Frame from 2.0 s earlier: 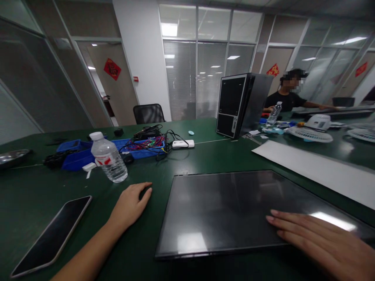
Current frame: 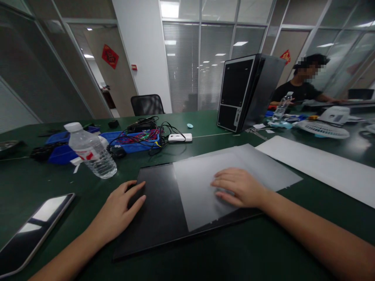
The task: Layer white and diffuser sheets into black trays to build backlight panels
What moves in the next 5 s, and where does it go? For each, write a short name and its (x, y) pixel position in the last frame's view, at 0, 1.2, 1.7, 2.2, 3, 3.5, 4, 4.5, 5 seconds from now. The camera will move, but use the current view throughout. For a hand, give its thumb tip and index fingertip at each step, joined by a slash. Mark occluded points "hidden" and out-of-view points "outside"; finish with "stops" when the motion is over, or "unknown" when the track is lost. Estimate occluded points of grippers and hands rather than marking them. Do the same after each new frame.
translucent diffuser sheet: (229, 180) (199, 195) (192, 198) (189, 198) stops
translucent diffuser sheet: hidden hidden hidden hidden (296, 174) (246, 175) (244, 175) (221, 190) (211, 193)
left hand: (143, 195)/(144, 184) (137, 202)/(146, 185) (142, 197)/(143, 184) (143, 199)/(145, 184) stops
right hand: (219, 194)/(212, 187) (239, 163)/(236, 157) (239, 162)/(240, 160) (272, 156)/(277, 155) (245, 159)/(249, 160) (230, 175)/(226, 175) (241, 164)/(240, 164) (230, 170)/(226, 168) (241, 165)/(238, 162)

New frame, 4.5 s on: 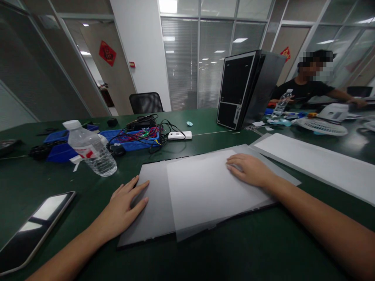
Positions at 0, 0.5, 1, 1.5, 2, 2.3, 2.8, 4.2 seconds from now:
translucent diffuser sheet: (223, 186) (211, 189) (195, 192) (193, 191) (194, 193) (193, 194) (188, 192) (188, 192)
translucent diffuser sheet: hidden (259, 146) (259, 146) (259, 146) (259, 146) (259, 146) (259, 146) (261, 174)
left hand: (146, 197)/(147, 182) (146, 197)/(147, 182) (146, 196)/(147, 182) (143, 196)/(146, 182) (144, 195)/(145, 181) (142, 193)/(143, 179) stops
right hand: (230, 167)/(227, 165) (241, 162)/(239, 159) (229, 168)/(228, 167) (227, 171)/(227, 171) (238, 161)/(238, 160) (238, 161)/(239, 161) (252, 156)/(250, 149) (223, 184)/(223, 182)

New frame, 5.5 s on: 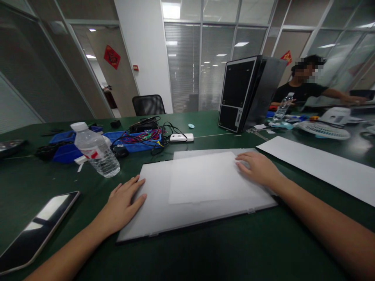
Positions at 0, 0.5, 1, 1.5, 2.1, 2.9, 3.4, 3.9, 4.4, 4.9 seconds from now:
translucent diffuser sheet: (220, 175) (202, 189) (194, 191) (194, 190) (188, 196) (188, 196) (188, 196) (188, 196) (188, 196) hidden
opaque white sheet: (321, 165) (321, 165) (321, 165) (321, 165) (323, 167) (257, 170) (255, 170) (219, 188) (212, 185) (197, 190)
right hand: (236, 164)/(234, 161) (223, 177)/(218, 172) (219, 183)/(215, 174) (236, 164)/(232, 156) (267, 154)/(269, 157) (232, 185)/(233, 187) (250, 160)/(254, 159) (229, 170)/(229, 165) (224, 175)/(226, 168) (235, 164)/(235, 160)

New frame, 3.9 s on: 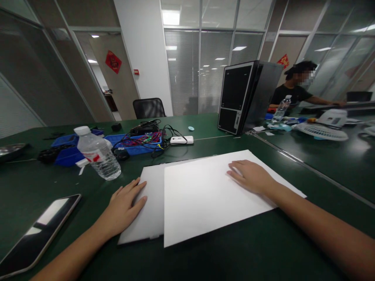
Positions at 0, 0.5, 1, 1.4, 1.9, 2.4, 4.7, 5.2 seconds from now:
black glossy panel tray: hidden hidden hidden hidden hidden hidden (212, 216) (206, 201)
opaque white sheet: (220, 190) (212, 187) (197, 192) (193, 193) (193, 194) (194, 192) (208, 185) (199, 179)
left hand: (144, 196)/(145, 183) (145, 195)/(145, 183) (144, 197)/(144, 183) (136, 200)/(143, 182) (144, 197)/(145, 183) (144, 198)/(148, 183) (140, 190)/(146, 178) (138, 192)/(148, 179)
right hand: (229, 172)/(229, 167) (225, 177)/(226, 170) (235, 166)/(235, 162) (231, 171)/(233, 159) (230, 171)/(233, 159) (245, 163)/(240, 152) (265, 159)/(254, 150) (256, 159)/(253, 159)

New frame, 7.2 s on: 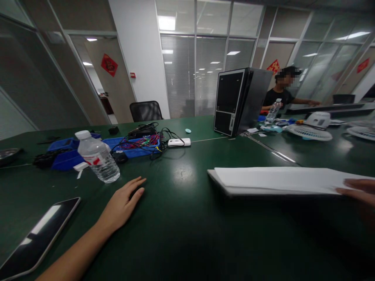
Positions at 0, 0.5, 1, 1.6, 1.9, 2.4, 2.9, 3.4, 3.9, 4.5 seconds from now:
black glossy panel tray: hidden hidden (279, 170) (198, 192) (192, 183) (188, 186) (188, 186) (188, 186) (188, 186) (185, 157)
opaque white sheet: hidden hidden (306, 166) (306, 166) (306, 166) (308, 167) (257, 164) (230, 169) (195, 183) (188, 187)
left hand: (143, 188)/(145, 180) (142, 188)/(145, 181) (142, 187)/(145, 181) (143, 190)/(147, 183) (149, 197)/(148, 183) (143, 197)/(145, 183) (135, 193)/(144, 180) (139, 192)/(141, 180) (146, 195)/(143, 182) (137, 192)/(140, 183)

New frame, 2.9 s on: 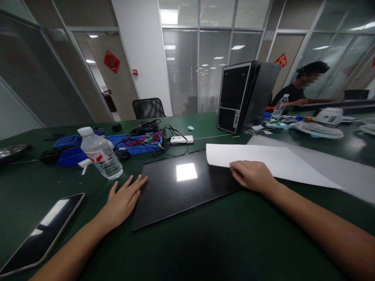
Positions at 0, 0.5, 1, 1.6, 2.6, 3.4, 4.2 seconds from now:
black glossy panel tray: (192, 183) (192, 183) (192, 183) (187, 155) (199, 212) (199, 212) hidden
translucent diffuser sheet: (328, 168) (328, 168) (328, 168) (328, 168) (328, 168) (299, 167) (238, 169)
opaque white sheet: (264, 162) (234, 167) (197, 181) (191, 185) stops
left hand: (138, 190)/(146, 178) (141, 189)/(143, 178) (148, 193)/(145, 179) (139, 189)/(142, 180) (140, 188)/(143, 179) (144, 189)/(144, 180) (145, 191)/(145, 180)
right hand: (234, 171)/(231, 169) (247, 159)/(245, 160) (227, 185)/(218, 174) (241, 165)/(237, 159) (252, 158)/(253, 151) (255, 154)/(255, 154) (246, 160)/(245, 161)

